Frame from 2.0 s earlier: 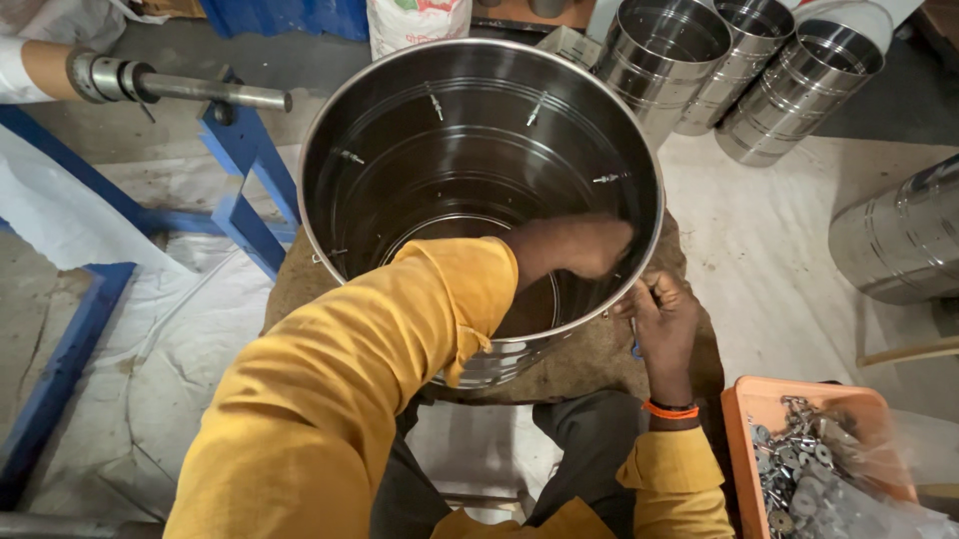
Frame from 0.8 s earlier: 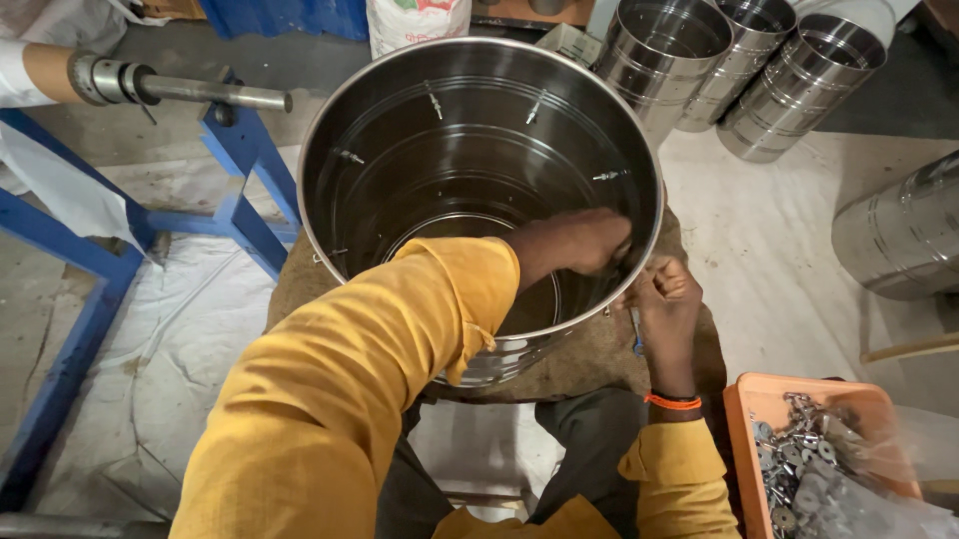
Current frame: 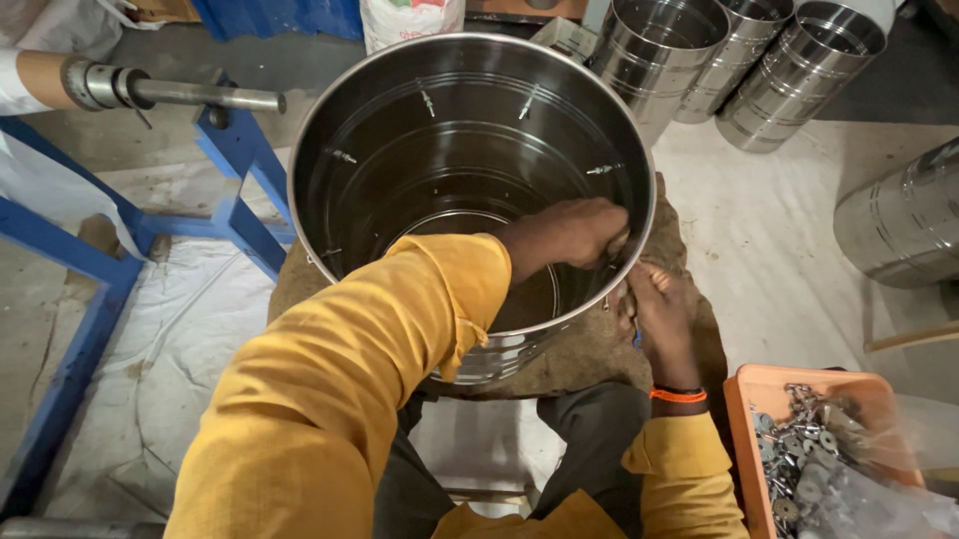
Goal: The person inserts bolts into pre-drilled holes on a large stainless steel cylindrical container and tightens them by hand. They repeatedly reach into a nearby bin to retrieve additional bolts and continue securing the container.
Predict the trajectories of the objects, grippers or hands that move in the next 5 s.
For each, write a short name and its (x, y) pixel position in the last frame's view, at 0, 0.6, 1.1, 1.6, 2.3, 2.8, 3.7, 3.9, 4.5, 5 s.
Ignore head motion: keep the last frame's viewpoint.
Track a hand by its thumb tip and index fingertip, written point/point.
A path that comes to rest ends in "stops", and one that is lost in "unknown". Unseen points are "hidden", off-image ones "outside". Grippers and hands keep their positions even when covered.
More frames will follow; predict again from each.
right hand: (630, 264)/(618, 290) (629, 274)/(623, 294) (627, 278)/(626, 276) (627, 280)/(626, 277) (628, 268)/(627, 285) (641, 256)/(632, 269) (640, 264)/(636, 268) (630, 276)/(643, 259) (627, 275)/(640, 267) (641, 255)/(631, 284)

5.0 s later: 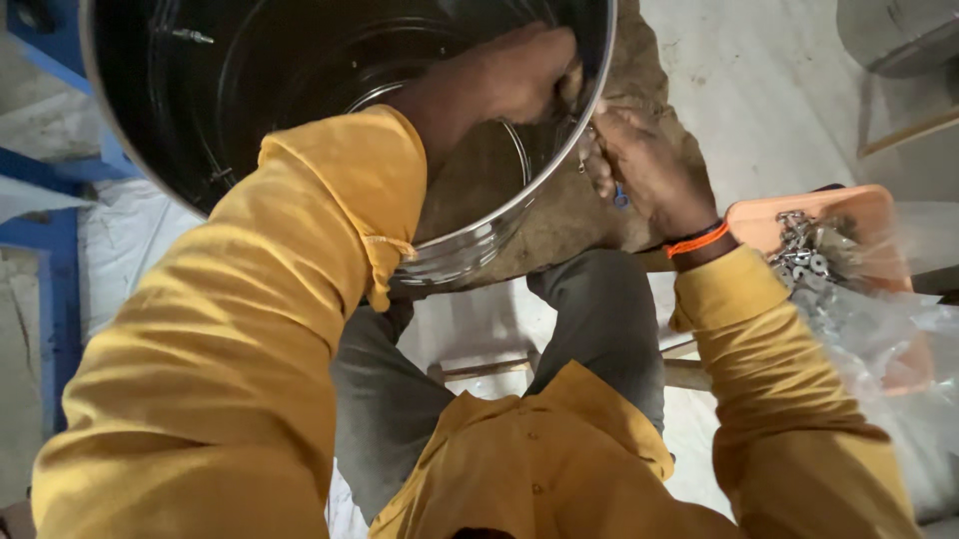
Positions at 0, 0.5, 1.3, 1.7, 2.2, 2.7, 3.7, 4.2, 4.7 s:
right hand: (605, 106)/(598, 146) (593, 112)/(598, 146) (592, 131)/(597, 114) (584, 128)/(587, 134) (609, 248)/(600, 255) (627, 296)/(634, 309) (625, 282)/(630, 293) (806, 255)/(804, 243) (770, 253)/(767, 250)

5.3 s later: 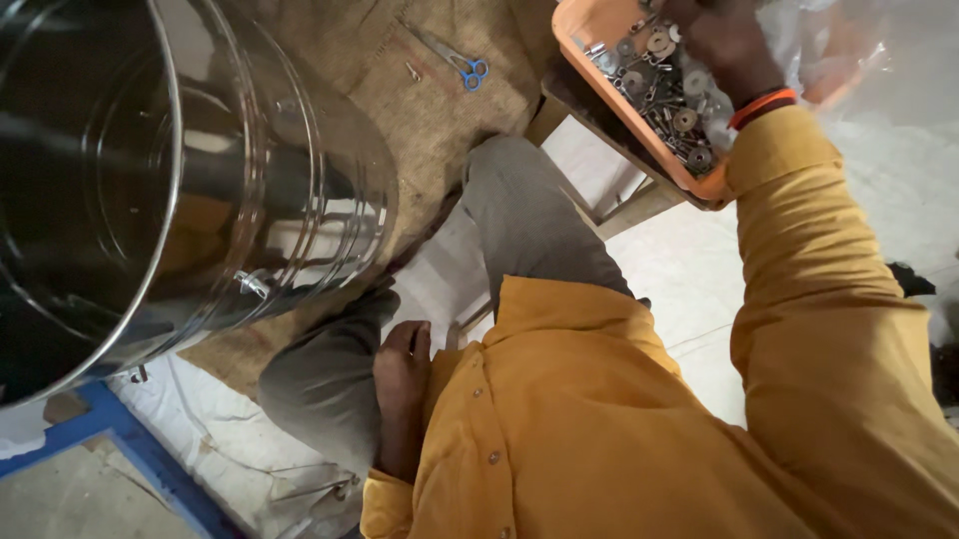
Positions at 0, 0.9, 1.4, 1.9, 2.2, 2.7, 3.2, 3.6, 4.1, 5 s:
round metal washer: hidden hidden (443, 302) (445, 300) (445, 301) (442, 316) (447, 298) (432, 286) (428, 289) (435, 298)
left hand: (424, 326)/(421, 323) (429, 303)/(429, 296) (438, 304)/(445, 309) (442, 292)/(446, 299) (443, 297)/(445, 301) (439, 312)/(437, 310) (441, 305)/(440, 298) (428, 304)/(426, 291) (431, 307)/(413, 296) (433, 304)/(426, 301)
right hand: (669, 25)/(677, 36) (584, 105)/(581, 101) (455, 301)/(449, 293) (449, 301)/(452, 298) (452, 303)/(451, 295) (454, 324)/(452, 312) (461, 290)/(458, 290) (451, 281)/(447, 274) (438, 283)/(431, 281) (471, 256)/(455, 244)

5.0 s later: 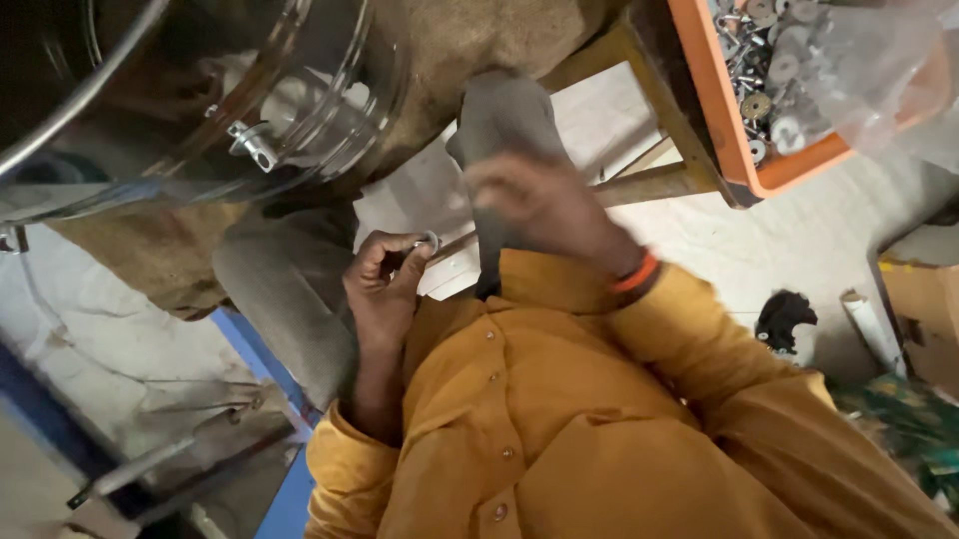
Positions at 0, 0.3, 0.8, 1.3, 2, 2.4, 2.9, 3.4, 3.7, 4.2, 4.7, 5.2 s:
round metal washer: (430, 241) (424, 244) (428, 238) (427, 229) (405, 244) hidden hidden hidden hidden hidden hidden hidden
steel bolt with slotted head: hidden hidden hidden hidden hidden (418, 252) (435, 223) outside outside outside outside outside
left hand: (427, 247)/(419, 241) (423, 248)/(420, 243) (426, 243)/(423, 238) (427, 234)/(425, 234) (402, 241)/(405, 248) (406, 252)/(407, 260) (410, 238)/(413, 242) (241, 328)/(236, 317) (266, 338)/(257, 318) (213, 342)/(205, 314) outside outside

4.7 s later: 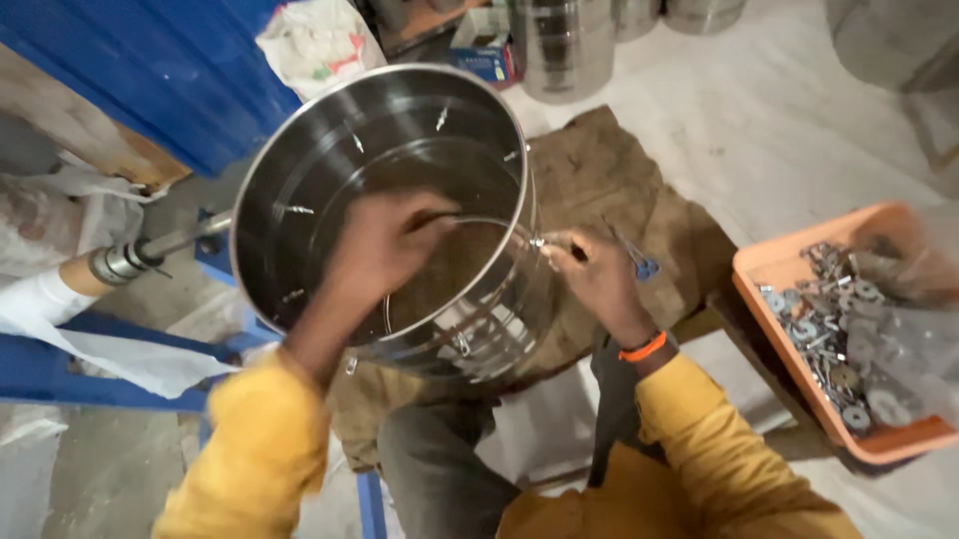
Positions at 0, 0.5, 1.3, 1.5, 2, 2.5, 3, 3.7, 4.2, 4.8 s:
left hand: (447, 227)/(449, 208) (515, 238)/(520, 228) (537, 234)/(540, 216) (537, 236)/(543, 221) (533, 239)/(540, 221) (534, 237)/(543, 217) (537, 236)/(545, 220) (533, 235)/(547, 224) (527, 237)/(540, 225) (529, 231)/(535, 221)

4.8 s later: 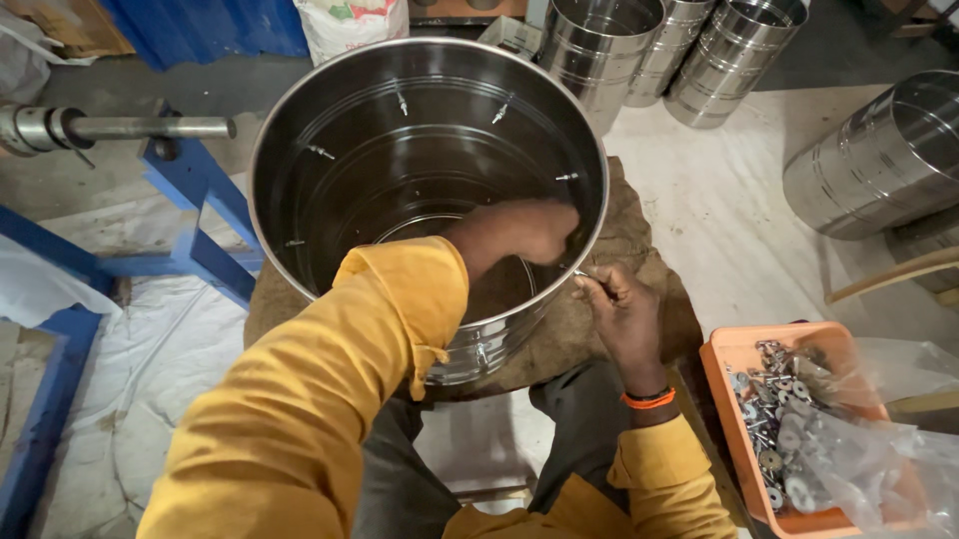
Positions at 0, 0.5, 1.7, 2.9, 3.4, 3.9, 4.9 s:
left hand: (558, 254)/(564, 245) (564, 245)/(572, 240) (556, 260)/(571, 252) (543, 255)/(563, 238) (538, 249)/(553, 230) (537, 248)/(555, 235) (530, 251)/(549, 235)

